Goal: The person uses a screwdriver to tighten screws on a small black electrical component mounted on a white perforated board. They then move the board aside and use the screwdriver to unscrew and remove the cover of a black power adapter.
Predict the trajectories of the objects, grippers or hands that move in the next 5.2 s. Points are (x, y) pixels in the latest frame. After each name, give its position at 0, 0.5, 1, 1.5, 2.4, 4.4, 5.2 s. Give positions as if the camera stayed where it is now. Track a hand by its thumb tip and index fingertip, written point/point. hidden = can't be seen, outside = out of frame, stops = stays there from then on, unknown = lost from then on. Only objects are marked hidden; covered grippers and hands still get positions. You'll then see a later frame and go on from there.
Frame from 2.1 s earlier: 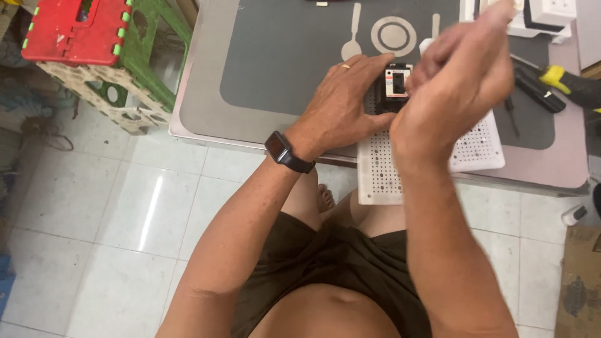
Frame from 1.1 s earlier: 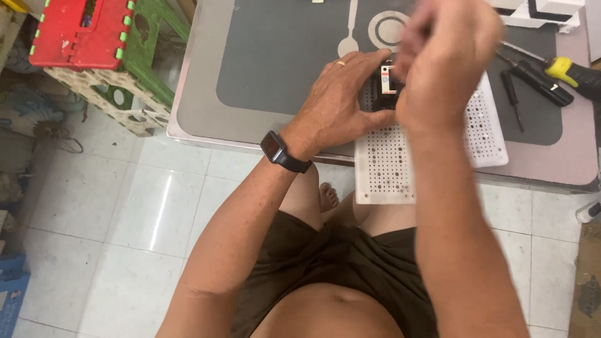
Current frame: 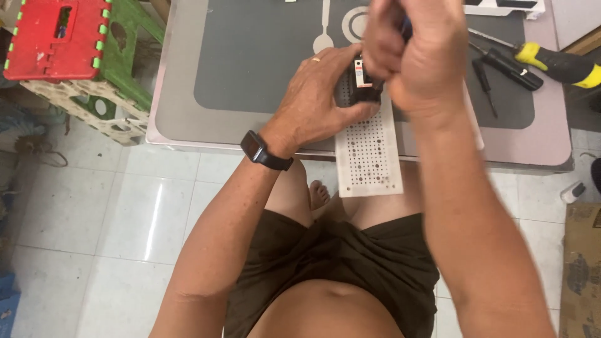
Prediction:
black screwdriver with blue cap: (398, 42) (391, 58) (385, 72) (380, 84) (392, 63) hidden (395, 65)
left hand: (373, 107)/(370, 48) (377, 109)/(358, 42) (372, 109)/(369, 49) (367, 115)/(361, 46) stops
right hand: outside/(385, 23) outside/(388, 42) (364, 7)/(364, 48) (420, 3)/(422, 11) outside/(401, 20) unknown

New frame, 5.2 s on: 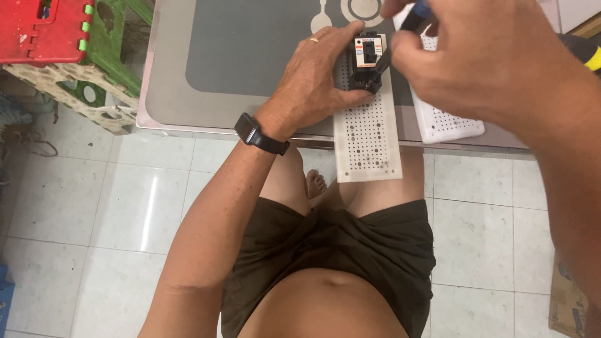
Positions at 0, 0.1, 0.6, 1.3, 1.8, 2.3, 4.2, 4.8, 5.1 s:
small black circuit breaker with white label: (367, 58) (366, 59) (367, 58) (369, 57) (372, 54) (360, 35) hidden outside outside
black screwdriver with blue cap: (396, 43) (400, 38) (394, 47) (417, 44) (424, 40) (445, 42) (502, 76) stops
beige perforated board: (366, 116) (366, 116) (366, 116) (366, 116) (366, 116) (366, 116) (366, 116) (268, 60) (193, 44)
left hand: (368, 96)/(363, 23) (368, 96)/(363, 24) (369, 97)/(361, 23) (368, 94)/(362, 20) (374, 91)/(371, 20) (377, 80)/(362, 14) outside (239, 122)/(266, 102) (162, 110)/(189, 62)
right hand: (416, 34)/(397, 18) (382, 30)/(414, 26) (410, 39)/(404, 16) (397, 37)/(437, 21) (421, 38)/(409, 12) (457, 33)/(477, 44) (532, 73)/(523, 70) (533, 81)/(525, 73) (533, 75)/(532, 75)

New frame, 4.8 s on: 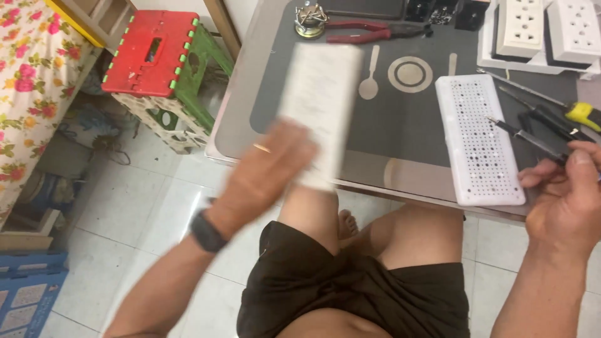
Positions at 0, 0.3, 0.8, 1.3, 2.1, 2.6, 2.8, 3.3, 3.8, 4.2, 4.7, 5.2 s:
black screwdriver with blue cap: (543, 146) (543, 144) (592, 139) outside (580, 137) (590, 132) (589, 131) (587, 144) (577, 142) (577, 141) outside outside
beige perforated board: (316, 115) (259, 95) (265, 95) (265, 95) (265, 95) (265, 95) (265, 95) (265, 95) (265, 95) (257, 93) (261, 82) (250, 87)
white perforated board: (478, 139) (478, 139) (478, 139) (465, 131) (322, 98) (284, 90) (312, 102) (302, 98) (293, 98) stops
left hand: (285, 160)/(310, 149) (225, 142)/(253, 108) (356, 163)/(368, 123) (545, 207)/(505, 169) (334, 144)/(347, 106) (310, 120)/(312, 87) (335, 138)/(331, 111) (337, 119)/(332, 76) (335, 74)/(331, 44) (291, 92)/(258, 55) (283, 123)/(263, 94) (312, 126)/(308, 100)
right hand: (577, 155)/(569, 146) (577, 150)/(577, 150) outside outside outside outside outside outside outside outside outside outside

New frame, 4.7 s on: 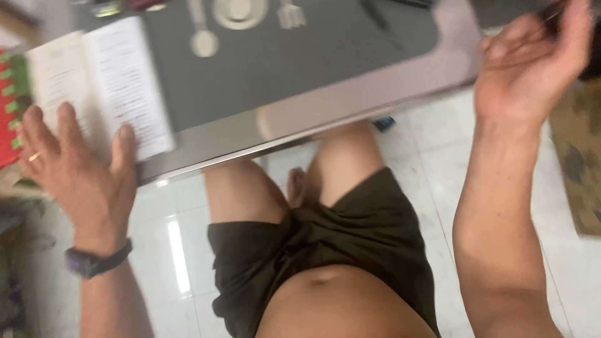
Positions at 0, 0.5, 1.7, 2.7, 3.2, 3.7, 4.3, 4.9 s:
black screwdriver with blue cap: (554, 14) (587, 172) hidden (451, 255) (476, 199) (509, 124) (567, 61) (516, 75)
long black power strip: hidden hidden hidden (524, 168) (298, 111) (272, 99) (283, 76) (281, 79)
left hand: (123, 131)/(72, 111) (151, 119)/(121, 94) (365, 82)/(352, 49) (517, 228)/(456, 151) (257, 153)/(290, 81) (233, 118)/(269, 69) (236, 89)/(280, 49) (329, 117)/(336, 61)
right hand: (580, 8)/(551, 11) (581, 172)/(590, 165) (361, 115)/(360, 111) (400, 264)/(387, 262) (350, 244)/(349, 225) (498, 133)/(508, 107) outside (543, 39)/(550, 57)

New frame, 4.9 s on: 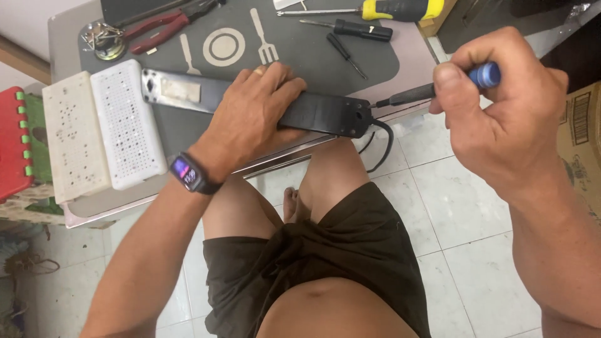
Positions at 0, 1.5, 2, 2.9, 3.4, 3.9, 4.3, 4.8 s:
black screwdriver with blue cap: (432, 90) (364, 50) (368, 43) (372, 39) stops
long black power strip: (255, 101) (250, 102) (249, 101) (247, 100) stops
left hand: (301, 133)/(300, 85) (323, 121)/(312, 84) (326, 119)/(310, 86) (324, 121)/(313, 90) (324, 116)/(313, 90) (324, 117)/(313, 88) (324, 119)/(315, 89) (327, 119)/(322, 94)
right hand: (445, 61)/(455, 75) (370, 13)/(369, 10) (372, 10)/(380, 7) (368, 13)/outside (385, 26)/(367, 11) (388, 5)/(422, 9) (380, 21)/(377, 18) (367, 14)/(394, 15)

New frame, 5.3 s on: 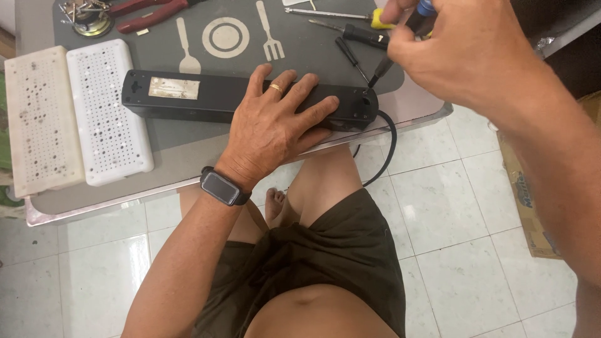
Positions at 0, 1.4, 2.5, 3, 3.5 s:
right hand: (409, 25)/(386, 19) (416, 31)/(434, 37) (383, 15)/(398, 19) (410, 43)/(397, 35) (408, 32)/(412, 27)

